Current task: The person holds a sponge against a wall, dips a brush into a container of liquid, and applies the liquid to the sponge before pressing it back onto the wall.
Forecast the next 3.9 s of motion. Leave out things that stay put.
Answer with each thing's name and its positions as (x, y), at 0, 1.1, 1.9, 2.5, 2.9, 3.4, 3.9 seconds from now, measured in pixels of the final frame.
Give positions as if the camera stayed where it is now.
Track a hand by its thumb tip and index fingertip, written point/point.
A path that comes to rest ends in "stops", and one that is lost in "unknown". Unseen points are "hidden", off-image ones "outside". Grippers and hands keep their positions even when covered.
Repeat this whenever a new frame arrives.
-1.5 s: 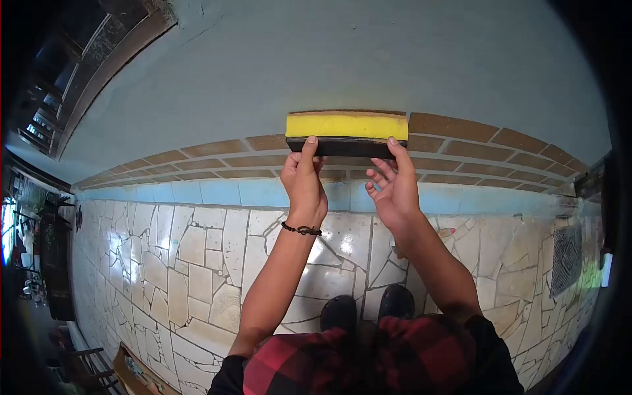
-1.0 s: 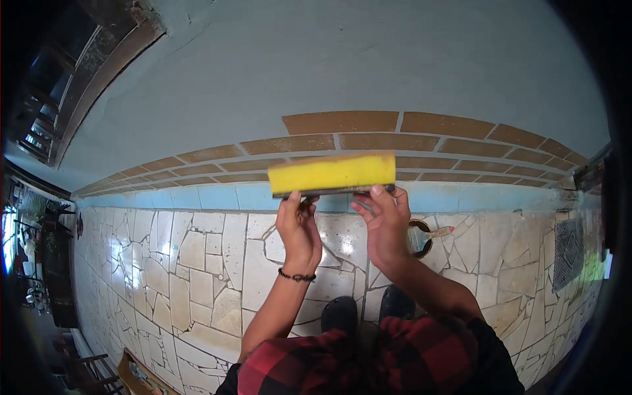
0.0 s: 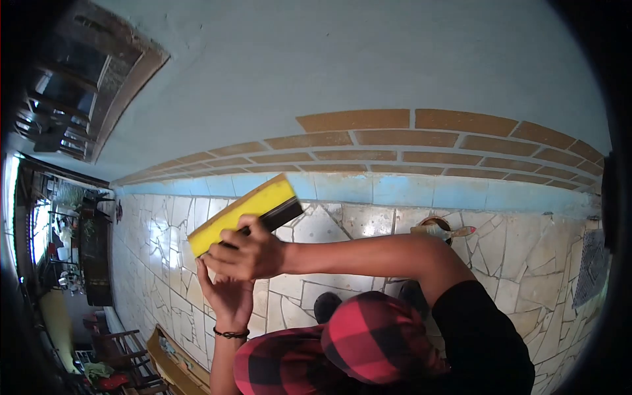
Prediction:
yellow sponge with black backing: (244, 214) (222, 193) (240, 157) (247, 153) (251, 151) (253, 147) (253, 144)
left hand: (193, 262)/(227, 244) (193, 202)/(218, 197) (203, 172)/(230, 171) (204, 165)/(235, 166) (209, 163)/(240, 165) (212, 158)/(242, 161) (212, 156)/(241, 159)
right hand: (220, 263)/(209, 258) (235, 247)/(236, 241) (262, 159)/(278, 164) (271, 156)/(287, 161) (275, 153)/(288, 159) (277, 147)/(290, 156) (280, 144)/(291, 154)

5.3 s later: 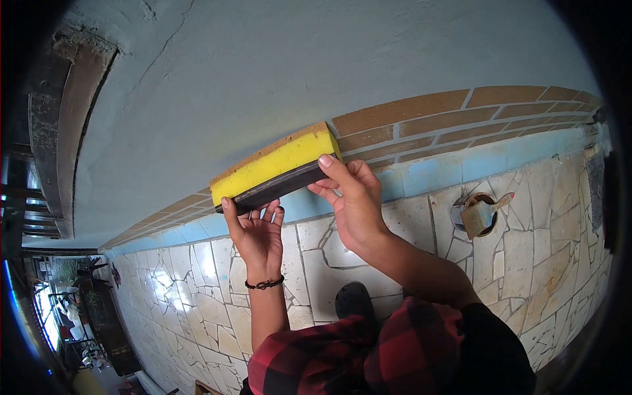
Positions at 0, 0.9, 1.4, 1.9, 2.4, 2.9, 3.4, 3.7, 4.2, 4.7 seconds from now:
left hand: (220, 201)/(258, 191) (219, 200)/(257, 190) (221, 199)/(257, 193) (226, 201)/(250, 199) (227, 199)/(249, 195) (227, 197)/(249, 195) (229, 195)/(249, 196) (227, 195)/(246, 202) (245, 191)/(248, 194) (282, 183)/(251, 190)
right hand: (326, 158)/(340, 169) (327, 158)/(341, 167) (324, 157)/(341, 167) (325, 158)/(336, 165) (326, 156)/(330, 161) (326, 155)/(329, 162) (325, 156)/(330, 161) (325, 157)/(330, 162) (323, 156)/(328, 161) (329, 174)/(339, 179)

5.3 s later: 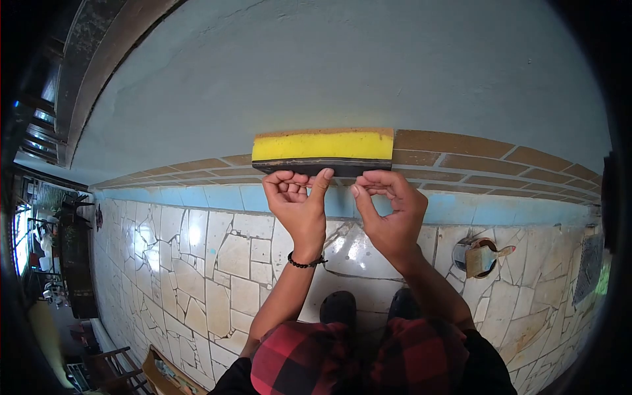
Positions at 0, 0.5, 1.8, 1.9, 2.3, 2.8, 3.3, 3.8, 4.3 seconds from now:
right hand: (358, 187)/(367, 176) (364, 174)/(371, 175) (381, 168)/(382, 176) stops

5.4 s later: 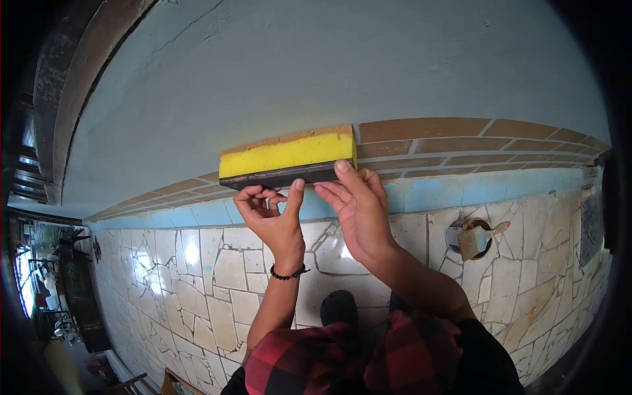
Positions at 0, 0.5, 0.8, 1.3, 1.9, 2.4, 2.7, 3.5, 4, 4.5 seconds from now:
left hand: (299, 183)/(261, 185) (298, 182)/(262, 185) (298, 180)/(262, 184) (299, 177)/(262, 182) (302, 173)/(260, 178) (299, 173)/(259, 178) (297, 172)/(261, 178) (279, 163)/(263, 176) (279, 156)/(264, 170) (272, 166)/(254, 181)
right hand: (344, 163)/(350, 172) (344, 164)/(346, 172) (341, 217)/(356, 201) (321, 183)/(328, 172) (320, 176)/(327, 170) (316, 171)/(324, 169) (312, 169)/(322, 169) (309, 162)/(321, 165) (308, 154)/(323, 156) (308, 160)/(323, 162)

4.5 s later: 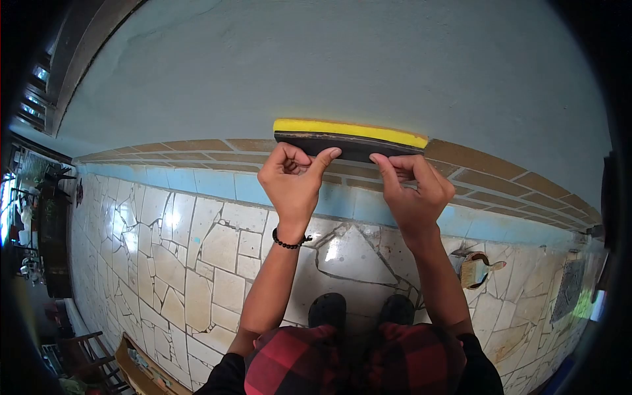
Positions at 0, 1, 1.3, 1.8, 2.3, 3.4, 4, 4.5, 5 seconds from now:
left hand: (332, 150)/(306, 161) (335, 145)/(305, 155) (336, 145)/(310, 154) (339, 148)/(314, 152) (338, 146)/(315, 147) (340, 144)/(316, 153) (338, 143)/(315, 156) stops

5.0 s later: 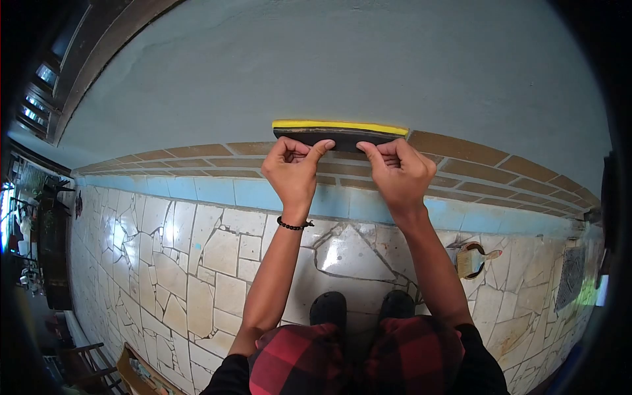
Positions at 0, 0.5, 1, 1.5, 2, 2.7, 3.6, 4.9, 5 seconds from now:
yellow sponge with black backing: (340, 134) (339, 134) (339, 144) (340, 145) (340, 147) (336, 226) (317, 210) (343, 163) (344, 161)
left hand: (328, 140)/(308, 155) (328, 142)/(308, 157) (328, 158)/(304, 161) (283, 145)/(287, 161) (284, 147)/(285, 163) (279, 236)/(287, 227) (263, 228)/(283, 231) (269, 172)/(296, 176) (270, 171)/(294, 173)
right hand: (364, 144)/(380, 154) (367, 145)/(382, 156) (397, 158)/(382, 166) (396, 155)/(377, 160) (391, 161)/(375, 163) (335, 251)/(344, 230) (314, 247)/(306, 236) (391, 178)/(397, 190) (392, 177)/(396, 189)

